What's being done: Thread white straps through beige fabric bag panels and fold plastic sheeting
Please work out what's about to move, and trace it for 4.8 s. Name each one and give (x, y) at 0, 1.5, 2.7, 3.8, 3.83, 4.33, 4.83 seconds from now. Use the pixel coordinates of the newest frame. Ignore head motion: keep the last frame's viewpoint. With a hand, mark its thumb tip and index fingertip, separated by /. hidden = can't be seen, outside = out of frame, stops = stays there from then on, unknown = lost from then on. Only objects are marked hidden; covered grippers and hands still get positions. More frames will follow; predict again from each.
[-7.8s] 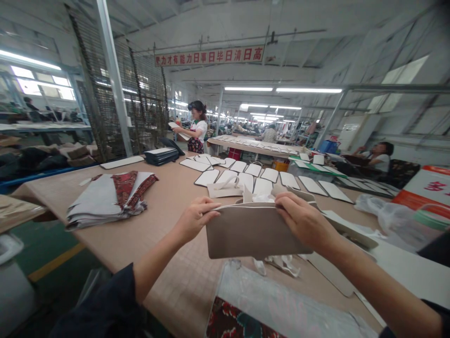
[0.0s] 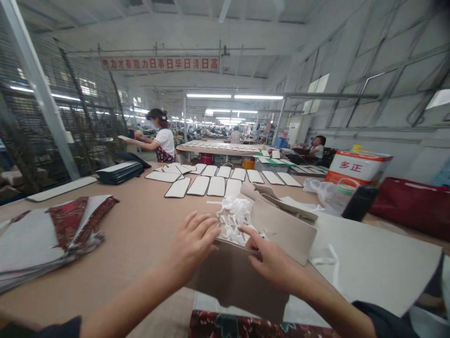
beige fabric bag panel: (238, 280) (256, 285) (230, 264) (241, 258) (242, 257) (241, 266) (249, 259)
left hand: (215, 245)/(222, 235) (234, 248)/(230, 250) (219, 243)/(220, 224) (231, 243)/(232, 245) (232, 243)/(233, 245) (224, 243)/(223, 250) (235, 240)/(238, 241)
right hand: (255, 259)/(238, 231) (239, 250)/(227, 238) (245, 244)/(241, 249) (244, 233)/(243, 240) (243, 233)/(243, 240) (262, 236)/(257, 215) (270, 230)/(260, 219)

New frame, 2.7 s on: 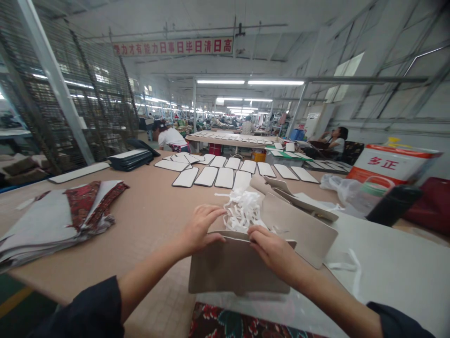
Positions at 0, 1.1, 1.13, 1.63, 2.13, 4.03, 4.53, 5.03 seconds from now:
beige fabric bag panel: (238, 266) (248, 260) (249, 260) (246, 271) (256, 264) hidden hidden hidden
beige fabric bag panel: (299, 230) (299, 230) (299, 230) (299, 230) (299, 230) (299, 230) (291, 227) (312, 195)
left hand: (225, 239)/(228, 219) (239, 240)/(240, 242) (240, 240)/(241, 242) (231, 240)/(229, 246) (244, 238)/(247, 238) (318, 317)/(311, 313) unknown
right hand: (254, 242)/(250, 248) (254, 231)/(253, 239) (254, 231)/(253, 238) (277, 236)/(272, 212) (286, 231)/(275, 217) unknown

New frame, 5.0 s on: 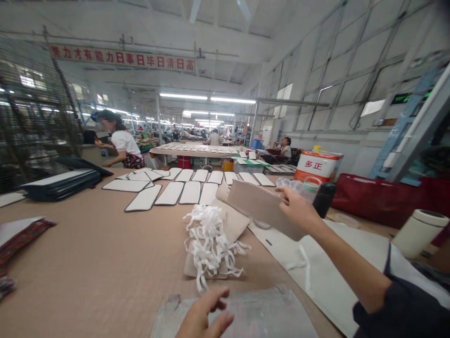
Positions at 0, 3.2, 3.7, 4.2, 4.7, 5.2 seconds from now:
beige fabric bag panel: (264, 207) hidden (172, 313) (162, 307) outside outside

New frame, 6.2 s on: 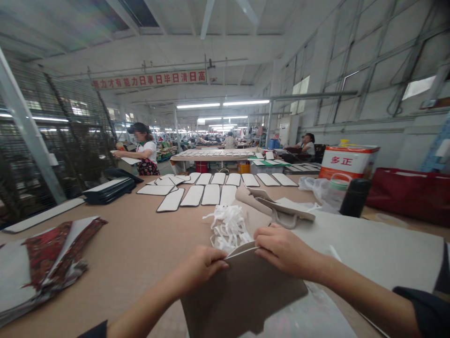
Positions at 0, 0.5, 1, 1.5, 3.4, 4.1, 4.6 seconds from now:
beige fabric bag panel: (243, 291) (245, 294) (240, 294) (258, 291) hidden hidden hidden
beige fabric bag panel: (228, 258) (228, 258) (228, 258) (228, 258) (228, 258) (232, 233) (223, 232)
bunch of white straps: (228, 227) (228, 227) (228, 227) (228, 227) (231, 233) (160, 211) (145, 230)
left hand: (225, 265)/(231, 269) (232, 260)/(236, 262) (234, 256)/(236, 258) (243, 257)/(246, 257) (253, 259)/(252, 232) (169, 205)/(170, 195) (219, 268)/(227, 268)
right hand: (258, 248)/(263, 254) (259, 246)/(260, 249) (263, 256)/(248, 239) (269, 243)/(255, 229) unknown

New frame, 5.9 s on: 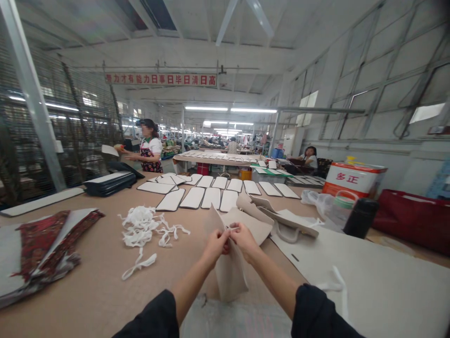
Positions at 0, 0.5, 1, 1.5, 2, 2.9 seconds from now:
beige fabric bag panel: (229, 261) (236, 251) (243, 273) (252, 269) (262, 273) (262, 278)
left hand: (230, 228)/(225, 238) (219, 233)/(217, 237) (225, 235)/(223, 239) (231, 234)/(231, 232) (218, 248)/(225, 246) (233, 256)/(238, 262)
right hand: (231, 234)/(231, 227) (254, 226)/(253, 221) (240, 230)/(235, 227) (263, 236)/(255, 242) (276, 228)/(272, 231) (278, 229)/(280, 231)

